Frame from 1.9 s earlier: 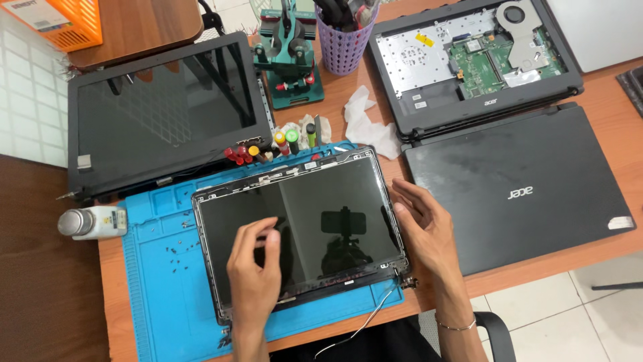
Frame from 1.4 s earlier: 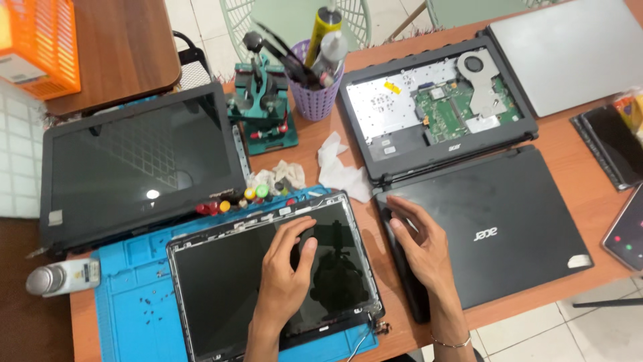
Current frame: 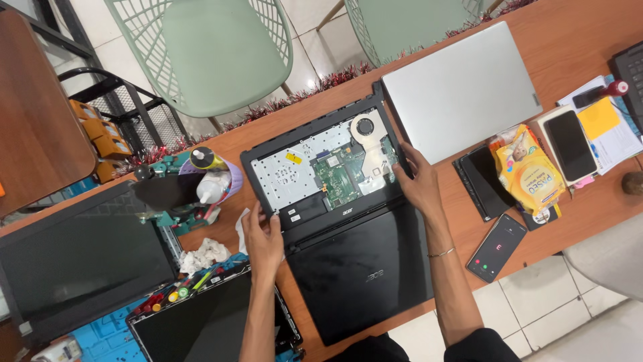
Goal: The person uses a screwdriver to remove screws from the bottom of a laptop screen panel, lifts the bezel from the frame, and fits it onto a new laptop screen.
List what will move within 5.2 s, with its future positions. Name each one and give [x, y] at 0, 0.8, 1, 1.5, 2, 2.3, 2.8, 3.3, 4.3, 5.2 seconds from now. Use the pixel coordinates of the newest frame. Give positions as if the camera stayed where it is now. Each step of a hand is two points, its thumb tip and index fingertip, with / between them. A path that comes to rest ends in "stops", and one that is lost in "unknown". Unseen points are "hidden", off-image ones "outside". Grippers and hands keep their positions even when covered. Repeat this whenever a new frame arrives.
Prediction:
black Acer screen bezel: [328, 168] [328, 168] [331, 181] [335, 237] [307, 286] [279, 308] [243, 346] [227, 342] stops
left hand: [275, 216]/[258, 203] [268, 221]/[257, 204] [260, 232]/[254, 217] [259, 278]/[254, 262] [232, 349]/[225, 331] outside/[199, 361] outside outside outside outside
right hand: [394, 165]/[403, 143] [404, 164]/[406, 143] [414, 178]/[409, 158] [416, 241]/[417, 226] [383, 287]/[384, 273] [351, 303]/[351, 287] [313, 337]/[311, 320] [288, 340]/[286, 320] [283, 342]/[280, 325] [283, 342]/[280, 324]

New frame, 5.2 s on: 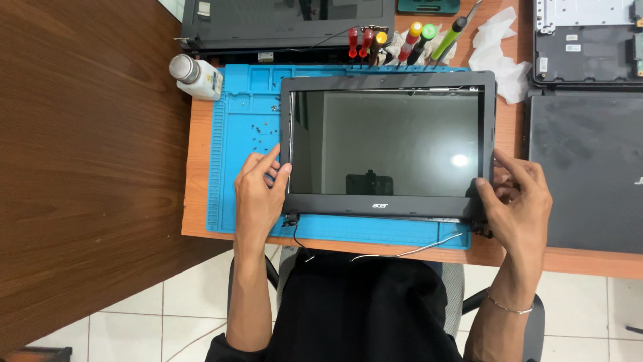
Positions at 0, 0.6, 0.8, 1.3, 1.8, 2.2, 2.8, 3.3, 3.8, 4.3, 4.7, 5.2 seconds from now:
left hand: [290, 166]/[281, 144] [289, 167]/[280, 145] [288, 166]/[279, 144] [281, 223]/[278, 237] [297, 239]/[293, 237] [297, 237]/[295, 239] [299, 236]/[292, 230] [299, 237]/[294, 228] [303, 229]/[298, 223] [273, 236]/[276, 231] [278, 221]/[284, 211] [285, 211]/[290, 208]
right hand: [480, 180]/[495, 150] [480, 179]/[494, 149] [478, 180]/[493, 150] [477, 177]/[491, 152] [342, 227]/[335, 190] [319, 217]/[314, 192] [316, 218]/[312, 196] [316, 217]/[313, 196] [317, 223]/[309, 208] [321, 224]/[301, 218] [324, 234]/[302, 220] [302, 237]/[307, 221]

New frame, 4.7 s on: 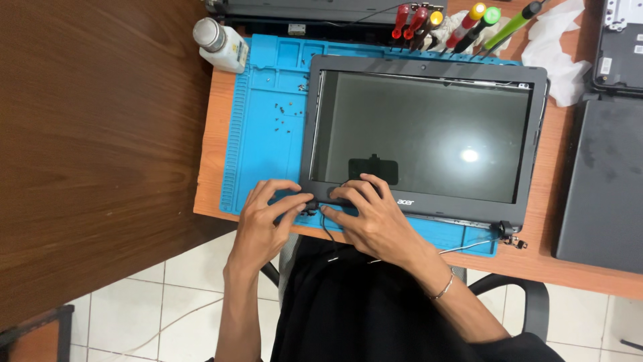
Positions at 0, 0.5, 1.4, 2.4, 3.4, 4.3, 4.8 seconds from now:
left hand: [301, 208]/[308, 198] [310, 198]/[316, 195] [313, 199]/[323, 184] [315, 198]/[326, 183] [317, 198]/[327, 183] [318, 197]/[321, 181] [316, 193]/[317, 181]
right hand: [346, 226]/[326, 210] [325, 227]/[332, 211] [326, 228]/[331, 213] [367, 211]/[374, 184] [366, 214]/[374, 187] [368, 208]/[372, 188] [330, 227]/[347, 210]

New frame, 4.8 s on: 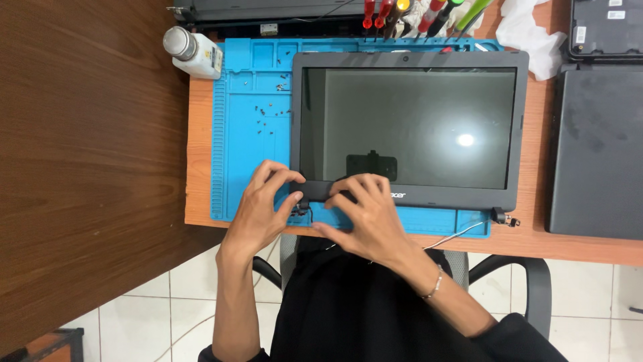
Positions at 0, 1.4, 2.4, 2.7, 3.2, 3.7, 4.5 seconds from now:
black Acer screen bezel: [407, 129] [403, 129] [411, 123] [415, 120] [412, 121] [419, 117] [412, 119]
left hand: [301, 194]/[300, 182] [298, 155]/[290, 158] [377, 78]/[382, 51] [408, 64]/[416, 34] [446, 51]/[454, 32] [473, 38]/[465, 37] [542, 30]/[529, 40]
right hand: [318, 227]/[332, 208] [335, 218]/[329, 202] [546, 59]/[542, 57] [542, 52]/[540, 58] [539, 64]/[533, 70] [545, 55]/[521, 66] [542, 57]/[524, 69]

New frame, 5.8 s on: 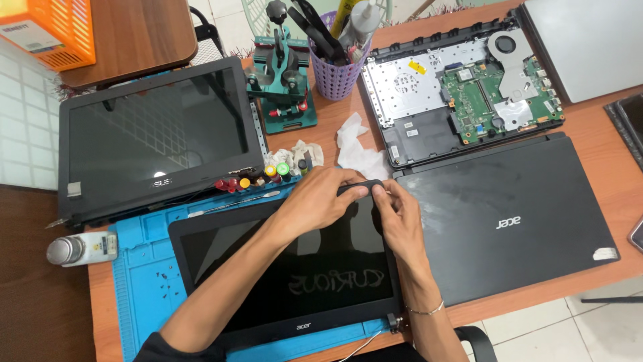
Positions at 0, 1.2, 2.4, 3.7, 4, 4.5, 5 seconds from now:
black Acer screen bezel: [287, 263] [285, 282] [283, 278] stops
laptop screen panel with hinges: [287, 263] [287, 278] [288, 273] stops
left hand: [366, 190]/[361, 185] [337, 225]/[323, 209] [281, 225]/[274, 229] [310, 226]/[302, 215] [286, 222]/[281, 219] [253, 222]/[242, 229] [226, 228]/[220, 235]
right hand: [376, 189]/[369, 195] [363, 209]/[369, 205] [371, 207]/[376, 200] [371, 202]/[375, 196] [371, 201]/[375, 195] stops

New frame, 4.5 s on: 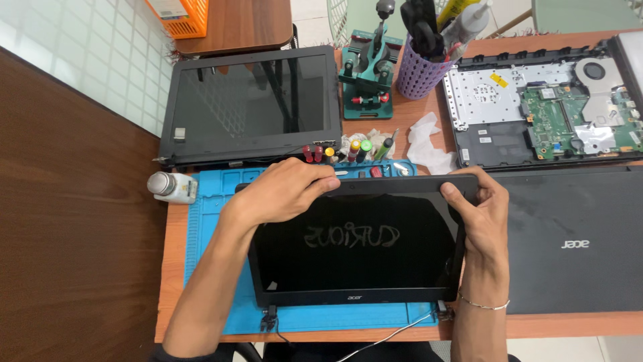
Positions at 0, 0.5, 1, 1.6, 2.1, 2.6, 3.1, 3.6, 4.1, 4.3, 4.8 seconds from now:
black Acer screen bezel: [356, 241] [351, 241] [353, 244] [349, 245] [346, 246] [344, 247] [343, 245] [341, 243] [343, 243] [340, 244] [347, 238]
laptop screen panel with hinges: [356, 241] [351, 241] [353, 244] [349, 245] [346, 246] [344, 247] [343, 245] [341, 243] [343, 243] [340, 244] [347, 238]
left hand: [338, 182]/[322, 189] [312, 183]/[301, 192] [317, 185]/[306, 191] [296, 183]/[289, 188] [280, 198]/[275, 190] [262, 189]/[262, 194] [245, 188]/[245, 192] [231, 187]/[235, 202] [238, 202]/[232, 216] [237, 218]/[237, 225] [245, 232]/[238, 247]
right hand: [443, 187]/[449, 181] [439, 184]/[443, 180] [356, 184]/[363, 163] [322, 186]/[331, 182] [320, 188]/[330, 184] [314, 195]/[326, 184] [316, 193]/[325, 184] [313, 189]/[324, 181] [314, 189]/[324, 182] [314, 188]/[323, 179] [317, 183]/[327, 177]

